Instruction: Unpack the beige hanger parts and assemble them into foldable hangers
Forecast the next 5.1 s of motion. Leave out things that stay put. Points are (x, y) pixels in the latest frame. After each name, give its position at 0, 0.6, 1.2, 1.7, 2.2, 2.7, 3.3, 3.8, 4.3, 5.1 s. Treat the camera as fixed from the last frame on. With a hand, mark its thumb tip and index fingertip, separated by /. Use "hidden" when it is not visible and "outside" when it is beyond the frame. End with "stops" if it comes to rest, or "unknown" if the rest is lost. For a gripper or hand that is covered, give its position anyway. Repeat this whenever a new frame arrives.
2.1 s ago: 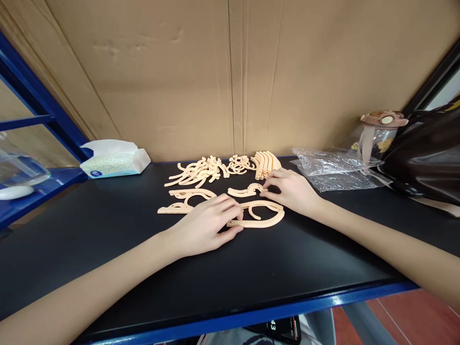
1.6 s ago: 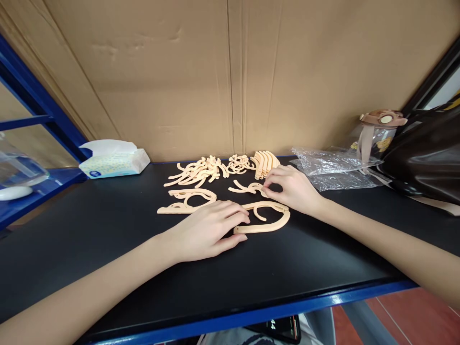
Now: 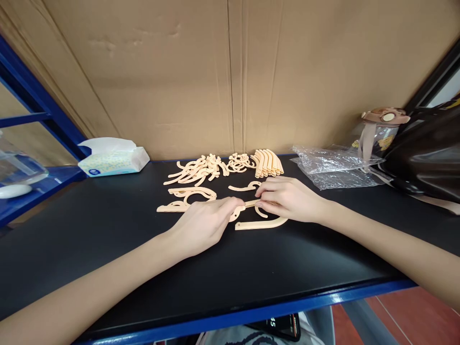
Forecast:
beige folding hanger body with hook: (262, 217) (247, 213) (264, 191) (265, 192) (265, 191) (264, 192) stops
beige curved hanger arm: (236, 213) (235, 225) (232, 214) (232, 215) (232, 216) (233, 221) stops
left hand: (235, 211)/(241, 208) (238, 228)/(232, 229) (240, 218)/(224, 223) (241, 220)/(223, 224) (242, 224)/(221, 226) (243, 225)/(224, 233) (243, 226)/(223, 234) (239, 227)/(221, 231) (236, 226)/(218, 227) (237, 223)/(225, 225)
right hand: (258, 204)/(262, 205) (251, 231)/(258, 226) (257, 217)/(261, 218) (253, 218)/(257, 215) (251, 220)/(255, 215) (250, 223)/(255, 217) (250, 223)/(250, 218) (250, 225)/(248, 221) stops

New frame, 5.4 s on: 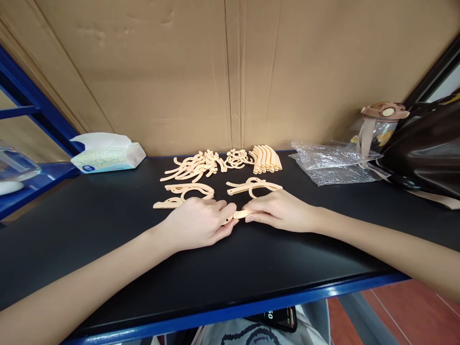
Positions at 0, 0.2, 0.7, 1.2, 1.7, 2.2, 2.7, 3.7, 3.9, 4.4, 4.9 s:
beige folding hanger body with hook: (260, 192) (260, 191) (258, 196) (262, 198) (262, 195) (259, 197) (251, 199) (229, 215) (228, 215) (219, 221) (219, 222)
beige curved hanger arm: (229, 218) (227, 219) (223, 215) (226, 223) (237, 185) (252, 203) (233, 195) (242, 202) hidden hidden hidden
beige curved hanger arm: (245, 183) (245, 183) (245, 183) (245, 183) (245, 183) (245, 183) (245, 183) (245, 183) (245, 183) (245, 183) (272, 211)
left hand: (233, 219)/(220, 222) (233, 220)/(221, 225) (230, 214)/(217, 221) (225, 224)/(224, 229) (222, 204)/(234, 208) (233, 217)/(239, 212) (233, 205)/(236, 187) (229, 207)/(236, 192) (232, 204)/(232, 198) (228, 201)/(229, 198) (229, 202)/(230, 198)
right hand: (248, 219)/(246, 220) (249, 220)/(246, 218) (257, 190)/(257, 193) (260, 181)/(254, 185) (263, 176)/(258, 180) (266, 176)/(258, 176) (261, 191)/(251, 195) (252, 212)/(242, 209) (250, 213)/(252, 213) (259, 185)/(254, 183) (271, 197)/(264, 204)

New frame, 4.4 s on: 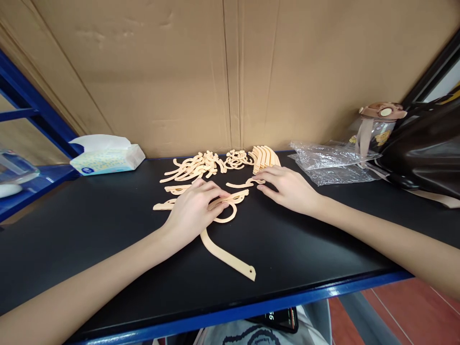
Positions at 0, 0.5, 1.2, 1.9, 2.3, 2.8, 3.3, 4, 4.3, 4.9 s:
beige folding hanger body with hook: (220, 222) (220, 223) (231, 228) (237, 206) (238, 198) (238, 200) (237, 199) (239, 199) stops
beige curved hanger arm: (245, 184) (273, 212) (261, 194) (256, 195) (266, 190) (263, 196) (263, 195) (263, 194) (258, 196) (258, 195)
left hand: (229, 202)/(229, 199) (229, 202)/(230, 199) (241, 251)/(232, 240) (244, 217)/(232, 217) (241, 206)/(231, 211) (241, 206)/(231, 211) (241, 209)/(230, 214) (240, 210)/(245, 212) stops
right hand: (259, 186)/(254, 184) (271, 198)/(264, 204) (263, 196)/(261, 199) (256, 196)/(260, 203) (262, 193)/(271, 203) (262, 195)/(264, 209) (250, 204)/(272, 211) (251, 202)/(269, 211) (252, 202)/(258, 209) (250, 202)/(259, 205)

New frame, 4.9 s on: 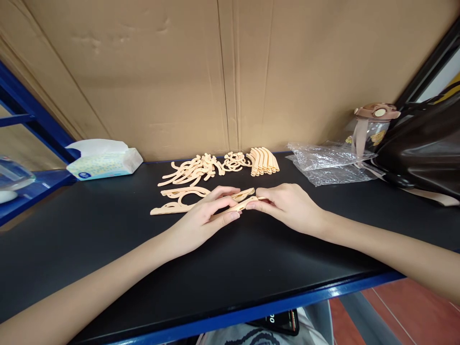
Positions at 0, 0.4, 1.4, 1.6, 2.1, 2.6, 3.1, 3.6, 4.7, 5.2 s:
beige folding hanger body with hook: (239, 200) (239, 201) (240, 203) (240, 204) (239, 204) (224, 225) (229, 242) (216, 217) (217, 218) (225, 222)
beige curved hanger arm: (255, 198) (255, 199) (251, 203) (251, 204) (250, 204) (275, 192) (273, 199) hidden (246, 218) (245, 211)
left hand: (238, 214)/(244, 215) (238, 214)/(243, 216) (238, 214)/(244, 217) (238, 214)/(243, 217) (236, 215)/(241, 217) (232, 208)/(230, 206) (238, 214)/(237, 198) (218, 191)/(216, 174) (217, 191)/(215, 178) (227, 200)/(226, 186)
right hand: (247, 204)/(256, 207) (248, 206)/(259, 208) (251, 209)/(262, 207) (251, 209)/(261, 207) (251, 209)/(260, 209) (263, 210)/(271, 213) (255, 223)/(272, 205) (255, 215)/(259, 207) (252, 245)/(239, 215) (251, 224)/(242, 212)

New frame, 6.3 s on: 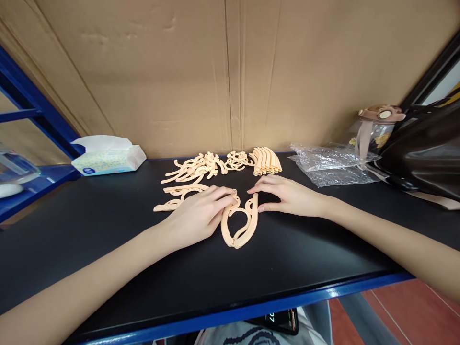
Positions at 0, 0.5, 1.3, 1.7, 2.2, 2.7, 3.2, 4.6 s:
beige folding hanger body with hook: (239, 223) (256, 216) (250, 217) (242, 198) (241, 203) (208, 175) (192, 190) (194, 192)
assembled beige folding hanger: (180, 196) (180, 196) (180, 196) (180, 196) (180, 196) (180, 196) (180, 196) (194, 201)
left hand: (227, 208)/(240, 206) (239, 222)/(238, 212) (244, 237)/(243, 197) (239, 219)/(234, 181) (240, 225)/(237, 182) (215, 193)/(206, 166) (193, 201)/(195, 182) (196, 207)/(200, 186)
right hand: (259, 211)/(248, 196) (265, 195)/(248, 187) (255, 202)/(248, 196) (255, 194)/(266, 202) (254, 200)/(262, 206) (255, 196)/(250, 199) (255, 203)/(250, 207) (255, 205)/(251, 209)

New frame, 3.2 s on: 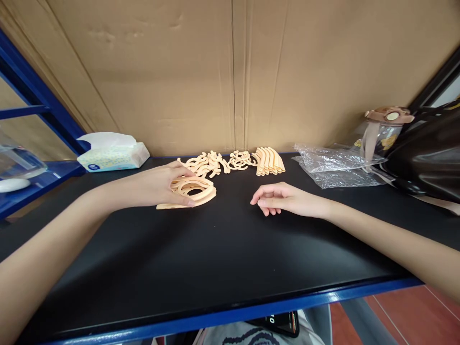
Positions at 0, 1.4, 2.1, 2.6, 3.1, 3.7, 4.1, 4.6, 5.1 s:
beige curved hanger arm: hidden hidden hidden hidden (182, 172) (185, 167) (234, 181) (244, 195) (244, 201)
left hand: (196, 200)/(198, 180) (199, 205)/(203, 184) (195, 202)/(198, 176) (188, 170)/(188, 170) (178, 176)/(172, 175) (175, 171)/(173, 174) (220, 188)/(217, 191) (221, 186)/(218, 188) (188, 170)/(183, 173)
right hand: (258, 203)/(253, 207) (258, 205)/(253, 209) (258, 206)/(253, 210) (258, 206)/(253, 209) (259, 207)/(253, 210) (259, 206)/(254, 210) (260, 194)/(254, 178) (260, 191)/(258, 193) (258, 193)/(255, 192)

